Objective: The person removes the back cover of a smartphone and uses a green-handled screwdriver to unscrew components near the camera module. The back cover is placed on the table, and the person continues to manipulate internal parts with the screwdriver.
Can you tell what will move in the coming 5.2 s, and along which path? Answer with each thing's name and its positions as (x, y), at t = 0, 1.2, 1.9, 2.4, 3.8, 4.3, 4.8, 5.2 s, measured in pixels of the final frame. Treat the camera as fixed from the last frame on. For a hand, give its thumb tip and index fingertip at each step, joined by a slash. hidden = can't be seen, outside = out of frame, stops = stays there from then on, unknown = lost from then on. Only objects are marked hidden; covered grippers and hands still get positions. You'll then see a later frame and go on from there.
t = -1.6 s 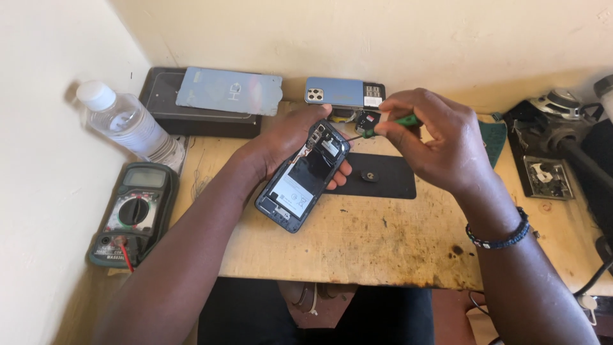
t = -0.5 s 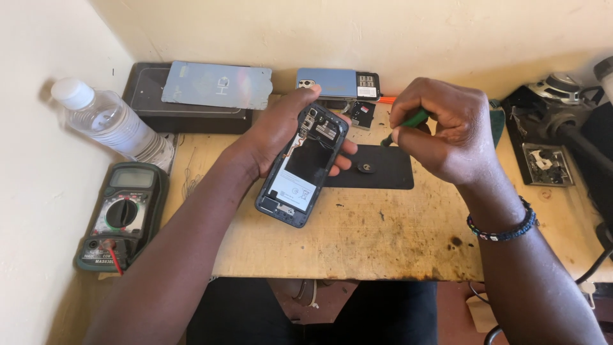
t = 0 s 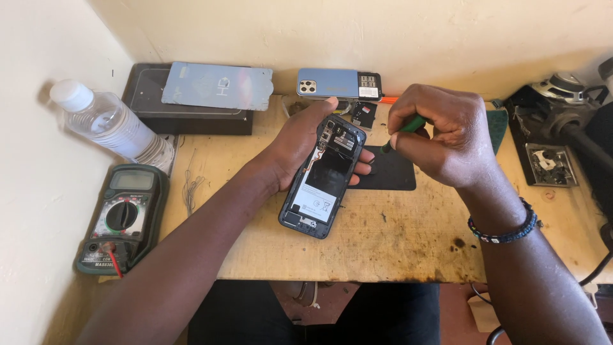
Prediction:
opened black smartphone: (323, 177) (320, 176) (315, 168) (316, 170) (311, 164) (320, 176) stops
green-handled screwdriver: (401, 133) (391, 127) (388, 116) (386, 116) (394, 133) (396, 136) (398, 138) (404, 126)
left hand: (335, 98)/(366, 141) (330, 97)/(364, 146) (322, 91)/(360, 130) (325, 92)/(357, 137) (319, 85)/(352, 130) (336, 99)/(365, 141) stops
right hand: (399, 133)/(394, 137) (390, 128)/(387, 131) (366, 117)/(380, 106) (391, 120)/(381, 107) (400, 131)/(387, 130) (399, 137)/(386, 135) (401, 137)/(390, 139) (403, 123)/(400, 122)

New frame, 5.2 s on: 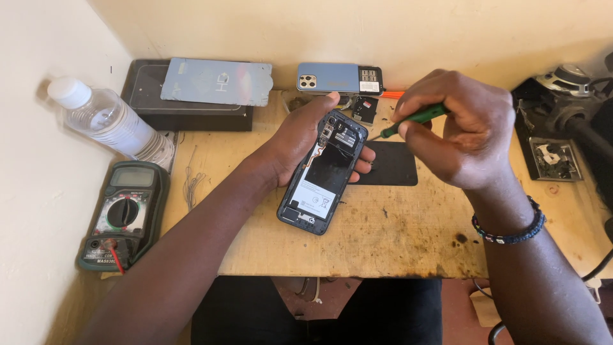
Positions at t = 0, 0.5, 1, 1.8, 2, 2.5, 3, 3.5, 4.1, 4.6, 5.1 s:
green-handled screwdriver: (407, 122) (398, 111) (392, 115) (384, 112) (388, 111) (384, 110) (386, 109) (400, 116) (399, 135) (405, 123) (390, 108)
left hand: (336, 93)/(368, 139) (336, 94)/(369, 138) (337, 94)/(371, 135) (332, 90)/(365, 133) (332, 91)/(365, 132) (331, 90)/(364, 132) (332, 89)/(365, 131) (328, 87)/(361, 127) (336, 94)/(367, 137) (335, 93)/(368, 138) (336, 93)/(371, 130)
right hand: (406, 118)/(403, 117) (392, 106)/(396, 107) (391, 112)/(394, 118) (391, 111)/(382, 101) (379, 99)/(391, 95) (363, 126)/(384, 98) (377, 111)/(388, 100) (404, 117)/(401, 107) (405, 137)/(393, 136) (414, 124)/(406, 121) (387, 109)/(397, 109)

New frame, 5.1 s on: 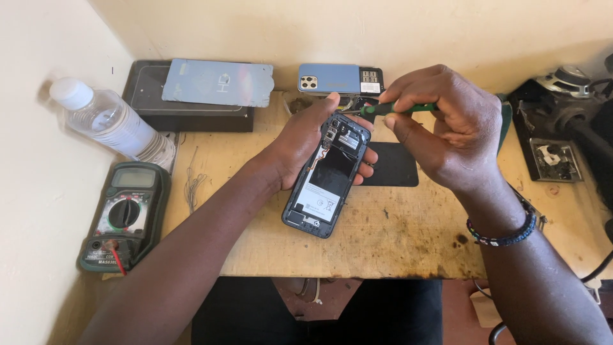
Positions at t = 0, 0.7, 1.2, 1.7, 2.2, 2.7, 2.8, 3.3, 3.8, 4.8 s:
opened black smartphone: (327, 176) (325, 178) (324, 177) (325, 176) (324, 174) (321, 168) (322, 167) (324, 168) (324, 168) (322, 157)
green-handled screwdriver: (391, 108) (388, 108) (385, 108) (385, 108) (398, 110) (399, 125) (398, 127) (397, 128) (402, 125) (403, 124)
black phone back cover: (380, 165) (380, 165) (380, 165) (380, 165) (380, 165) (374, 153) stops
left hand: (337, 94)/(372, 130) (332, 89)/(373, 130) (331, 87)/(370, 129) (333, 88)/(371, 129) (332, 87)/(370, 130) (324, 79)/(363, 119) (322, 78)/(364, 117) (323, 81)/(364, 118) (323, 81)/(364, 118) (314, 70)/(363, 103)
right hand: (388, 109)/(398, 110) (378, 108)/(388, 100) (384, 107)/(386, 94) (373, 116)/(395, 91) (400, 110)/(405, 99) (411, 132)/(391, 126) (408, 133)/(392, 127) (410, 134)/(392, 128) (413, 129)/(395, 125) (411, 121)/(399, 122)

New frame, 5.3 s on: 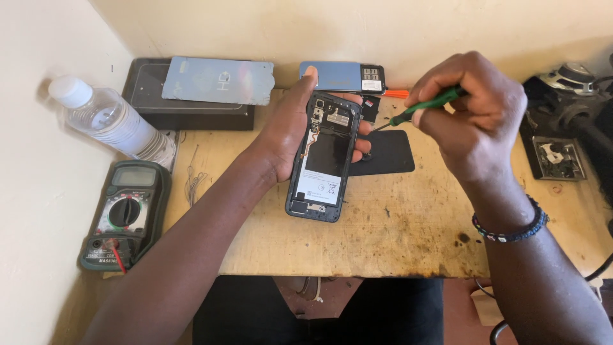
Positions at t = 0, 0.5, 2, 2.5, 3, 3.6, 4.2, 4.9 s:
green-handled screwdriver: (417, 109) (388, 116) (390, 115) (386, 112) (388, 112) (403, 109) (402, 126) (412, 106)
left hand: (314, 68)/(360, 104) (313, 72)/(360, 106) (323, 77)/(364, 115) (323, 76)/(361, 114) (323, 77)/(360, 114) (320, 75)/(364, 115) (319, 76)/(368, 120) (323, 78)/(367, 122)
right hand: (422, 111)/(424, 101) (389, 116)/(399, 121) (379, 107)/(383, 98) (382, 126)/(384, 99) (389, 119)/(391, 94) (401, 109)/(410, 97) (410, 129)/(398, 130) (406, 105)/(422, 102)

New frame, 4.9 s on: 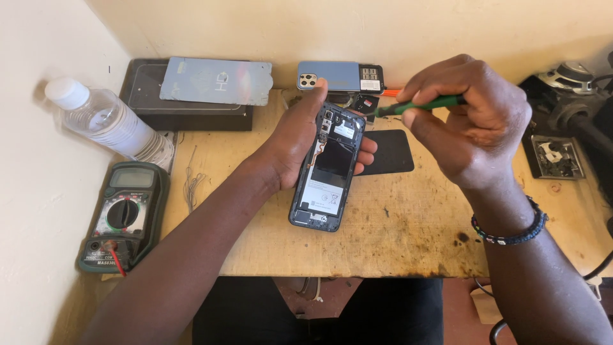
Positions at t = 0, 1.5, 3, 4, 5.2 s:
green-handled screwdriver: (411, 106) (383, 113) (392, 108) (401, 124) (382, 125)
right hand: (404, 105)/(421, 102) (385, 111)/(390, 96) (393, 110)/(404, 97) (405, 127)/(396, 125) (379, 128)/(390, 127)

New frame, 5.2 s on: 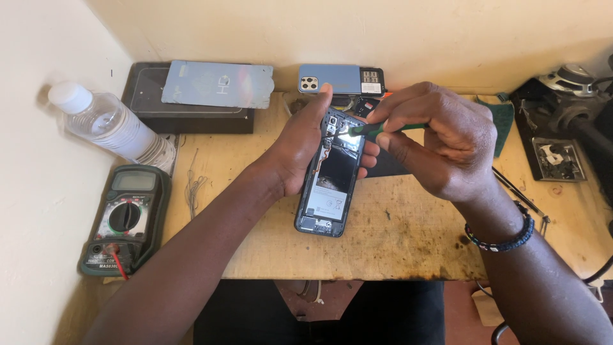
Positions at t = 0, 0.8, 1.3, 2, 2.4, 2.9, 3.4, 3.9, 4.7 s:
right hand: (379, 130)/(390, 129) (387, 128)/(378, 113) (375, 126)/(385, 111) (366, 143)/(386, 110) (384, 128)/(389, 121) (382, 128)/(384, 114) (380, 125)/(387, 117) (380, 127)/(385, 119) (358, 156)/(378, 101)

